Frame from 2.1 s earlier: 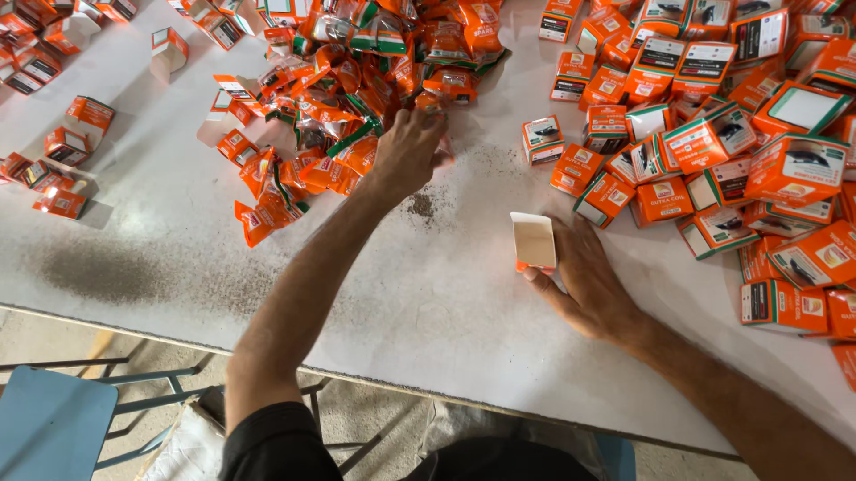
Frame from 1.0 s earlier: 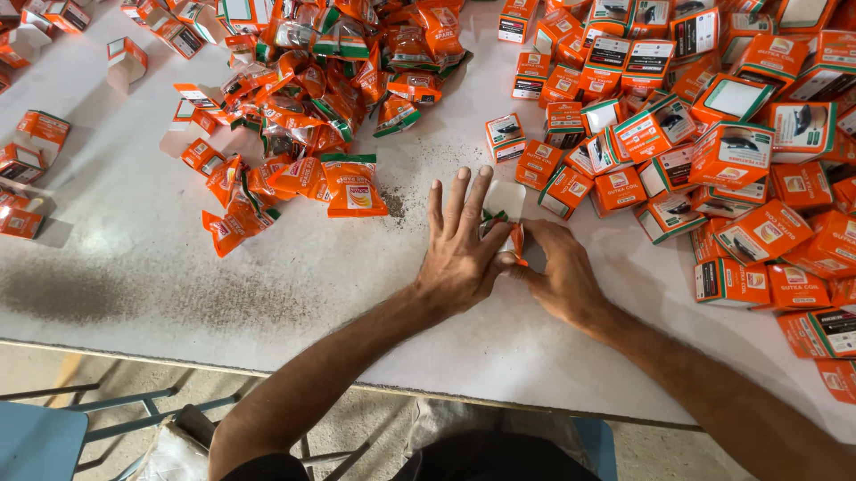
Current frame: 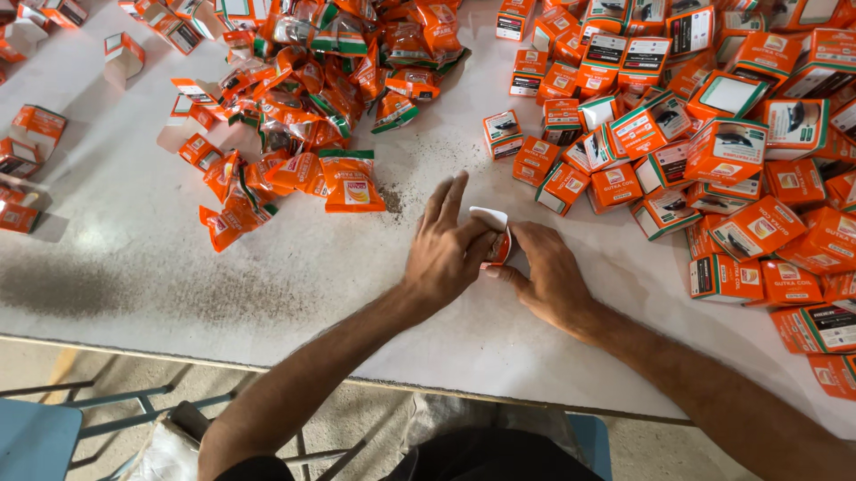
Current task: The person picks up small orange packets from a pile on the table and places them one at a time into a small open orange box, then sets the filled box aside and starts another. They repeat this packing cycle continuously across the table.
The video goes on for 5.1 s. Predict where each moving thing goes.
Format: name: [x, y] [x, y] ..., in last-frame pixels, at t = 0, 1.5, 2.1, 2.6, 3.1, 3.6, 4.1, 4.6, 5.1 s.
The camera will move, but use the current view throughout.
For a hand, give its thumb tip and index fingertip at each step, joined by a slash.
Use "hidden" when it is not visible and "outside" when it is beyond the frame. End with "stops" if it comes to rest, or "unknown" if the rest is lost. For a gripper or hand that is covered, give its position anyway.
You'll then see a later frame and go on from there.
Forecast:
small orange box: [492, 240] [496, 250] [688, 70] [654, 40] stops
small orange box: hidden hidden outside [491, 6] [497, 245] stops
orange plastic packet: [350, 182] [350, 182] [350, 182] [350, 182] [339, 170] [416, 218] [487, 252] [493, 237] [501, 252]
left hand: [488, 240]/[492, 225] [489, 275]/[493, 257] [486, 125]/[490, 103] [504, 40]/outside [385, 211]/[393, 159] [418, 229]/[422, 197] [487, 271]/[496, 241] [503, 254]/[499, 232] [498, 251]/[498, 237]
right hand: [486, 274]/[506, 225] [494, 269]/[510, 239] [582, 194]/[611, 140] [520, 258]/[529, 216] [498, 270]/[508, 216] [497, 272]/[504, 222] [503, 282]/[506, 235] [495, 277]/[507, 231] [492, 282]/[507, 234]

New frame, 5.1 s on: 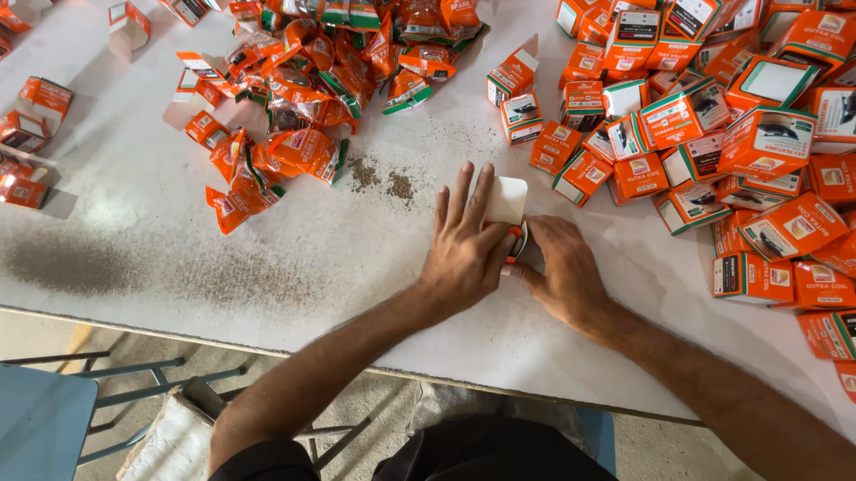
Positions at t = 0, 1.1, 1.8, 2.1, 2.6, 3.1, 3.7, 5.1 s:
small orange box: [507, 230] [503, 241] [504, 247] [513, 230] [696, 13] stops
small orange box: [512, 75] [512, 75] [512, 75] [512, 75] [519, 68] [534, 208] [512, 223] [513, 224]
orange plastic packet: [407, 91] [407, 91] [407, 91] [407, 91] [407, 91] [407, 91] [436, 177] [513, 228]
left hand: [510, 240]/[510, 225] [503, 266]/[510, 236] [499, 270]/[505, 255] [497, 273]/[499, 239] [535, 75]/[507, 42] [490, 167]/[489, 154] [442, 195]/[440, 158] [512, 221]/[505, 209]
right hand: [502, 271]/[520, 222] [514, 264]/[527, 235] [509, 265]/[518, 235] [537, 251]/[516, 225] [531, 244]/[528, 214] [525, 244]/[540, 194] [511, 253]/[525, 210] [514, 257]/[542, 206]

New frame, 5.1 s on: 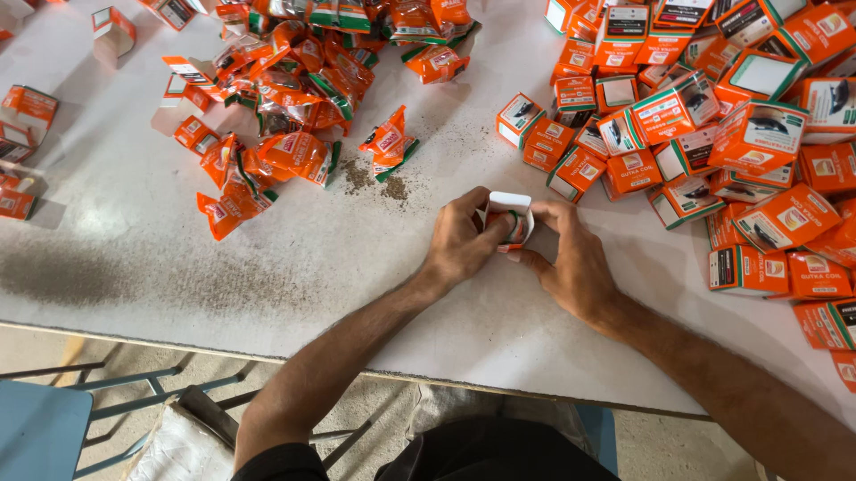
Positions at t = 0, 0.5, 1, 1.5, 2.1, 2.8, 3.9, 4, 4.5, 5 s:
small orange box: [508, 222] [505, 222] [509, 229] [515, 223] [613, 81] stops
small orange box: hidden hidden hidden hidden hidden [497, 242] [494, 227] stops
orange plastic packet: [388, 143] [388, 143] [388, 143] [388, 143] [388, 143] [388, 143] [437, 191] [490, 235] [506, 229] [498, 227]
left hand: [507, 219]/[500, 207] [493, 218]/[501, 214] [509, 253]/[510, 227] [507, 260]/[512, 235] outside [489, 254]/[499, 226] [445, 216]/[427, 186] [483, 247]/[481, 228] [501, 243]/[511, 235] [494, 219]/[496, 206]
right hand: [511, 255]/[537, 204] [527, 251]/[512, 209] [517, 252]/[530, 216] [528, 255]/[524, 242] [508, 293]/[471, 273] [497, 269]/[506, 208] [498, 271]/[513, 224] [502, 269]/[515, 222] [502, 264]/[510, 202] [504, 259]/[521, 210]

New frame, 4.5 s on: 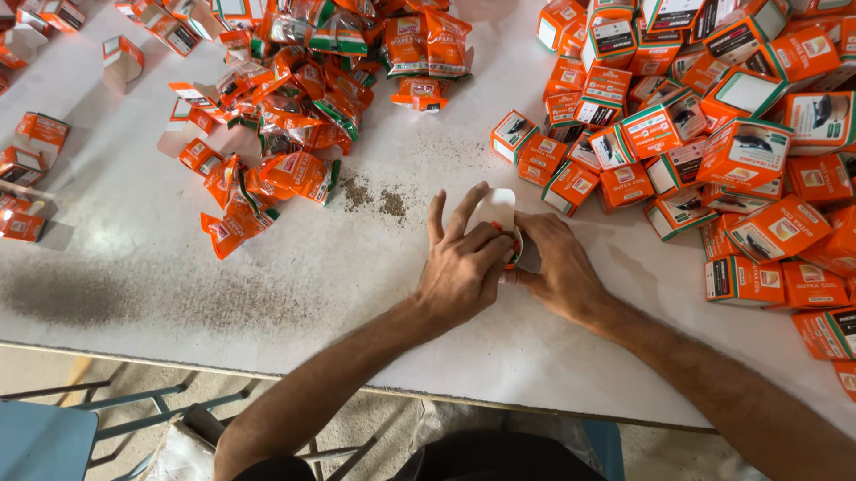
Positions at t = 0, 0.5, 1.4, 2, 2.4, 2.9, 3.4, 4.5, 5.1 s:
small orange box: [499, 234] [495, 234] [502, 246] [501, 245] [692, 44] [668, 48] stops
small orange box: hidden hidden hidden hidden hidden outside [491, 231] [507, 237] [504, 217]
orange plastic packet: [420, 95] [420, 95] [420, 95] [420, 95] [420, 95] [420, 95] [420, 95] [479, 245] [497, 223]
left hand: [500, 256]/[509, 248] [493, 231]/[495, 219] [496, 273]/[503, 243] [498, 277]/[502, 257] [486, 234]/[485, 210] outside [474, 230]/[473, 224] [470, 250]/[473, 236] [515, 238]/[514, 216]
right hand: [501, 276]/[508, 215] [503, 272]/[519, 223] [509, 270]/[530, 234] [506, 273]/[511, 244] [545, 220]/[546, 184] [490, 310]/[475, 269] [498, 262]/[537, 190] [516, 261]/[509, 215] [514, 258]/[515, 217]

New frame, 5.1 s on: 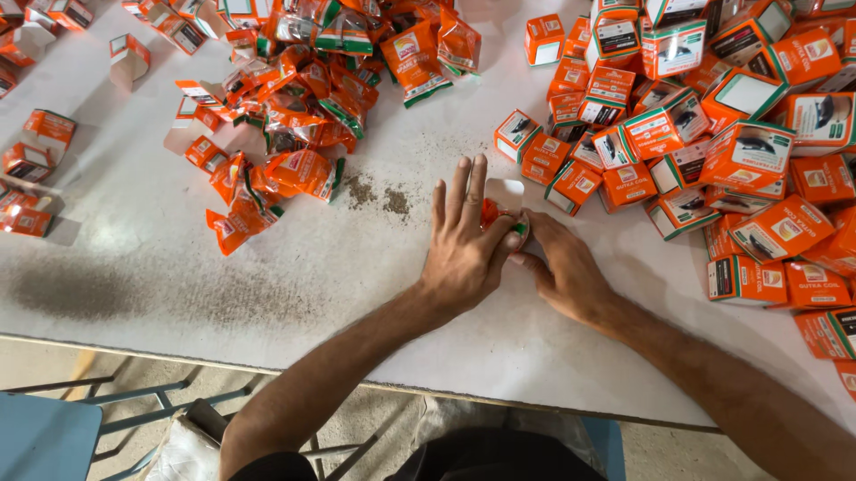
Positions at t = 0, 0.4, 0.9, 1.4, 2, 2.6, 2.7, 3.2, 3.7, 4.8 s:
small orange box: [507, 216] [502, 216] [503, 224] [502, 226] [507, 235] [609, 136] [697, 69] [704, 58] stops
small orange box: hidden hidden hidden hidden hidden hidden hidden hidden [556, 7] [503, 237]
orange plastic packet: [415, 63] [415, 63] [415, 63] [415, 63] [415, 63] [415, 63] [415, 63] [415, 63] [415, 63] [438, 105]
left hand: [518, 237]/[516, 215] [500, 224]/[473, 187] [503, 222]/[496, 214] [501, 223]/[504, 220] [510, 254]/[508, 235] [497, 258]/[489, 229] [497, 243]/[495, 222] [560, 15]/outside [546, 39]/outside [454, 143]/[439, 116]
right hand: [516, 257]/[517, 216] [514, 250]/[521, 207] [517, 257]/[529, 204] [521, 256]/[513, 216] [519, 258]/[529, 222] [608, 170]/[613, 141] [618, 165]/[639, 124] [509, 296]/[486, 258] [499, 296]/[486, 261] [505, 265]/[505, 216]

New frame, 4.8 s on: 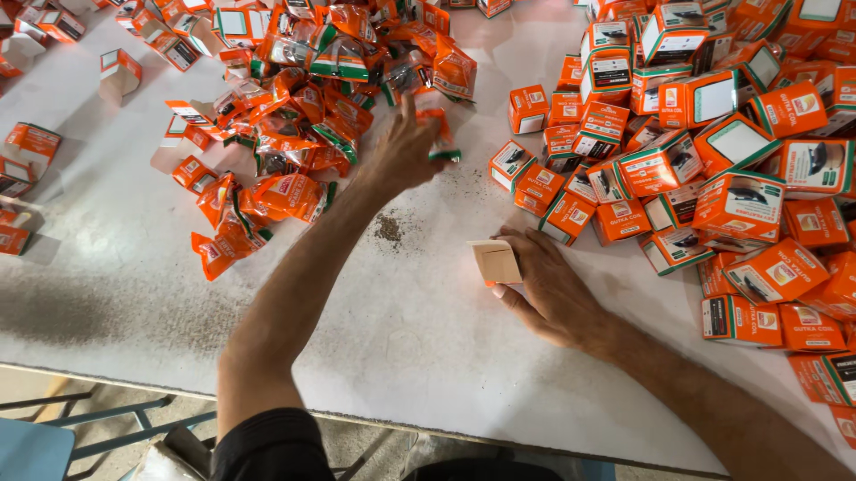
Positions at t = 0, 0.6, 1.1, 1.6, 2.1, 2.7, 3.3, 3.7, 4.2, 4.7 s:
small orange box: [496, 263] [519, 266] [504, 252] [498, 254] [500, 258] [508, 259] [504, 262] stops
orange plastic packet: [433, 128] [493, 289] [504, 265] [498, 259] hidden hidden hidden hidden hidden hidden
left hand: [448, 165]/[434, 138] [499, 298]/[485, 293] [507, 283]/[514, 253] [499, 250]/[499, 244] [489, 257]/[501, 247] [493, 257]/[506, 237] [494, 289]/[502, 272] [493, 287]/[502, 273] [494, 282]/[495, 275] [493, 295]/[499, 281]
right hand: [498, 292]/[499, 242] [505, 297]/[513, 252] [502, 294]/[508, 243] [499, 288]/[527, 231] [513, 287]/[512, 259] [507, 285]/[521, 256] [506, 284]/[529, 251] [505, 286]/[515, 257] [506, 287]/[513, 260] [508, 290]/[510, 271]

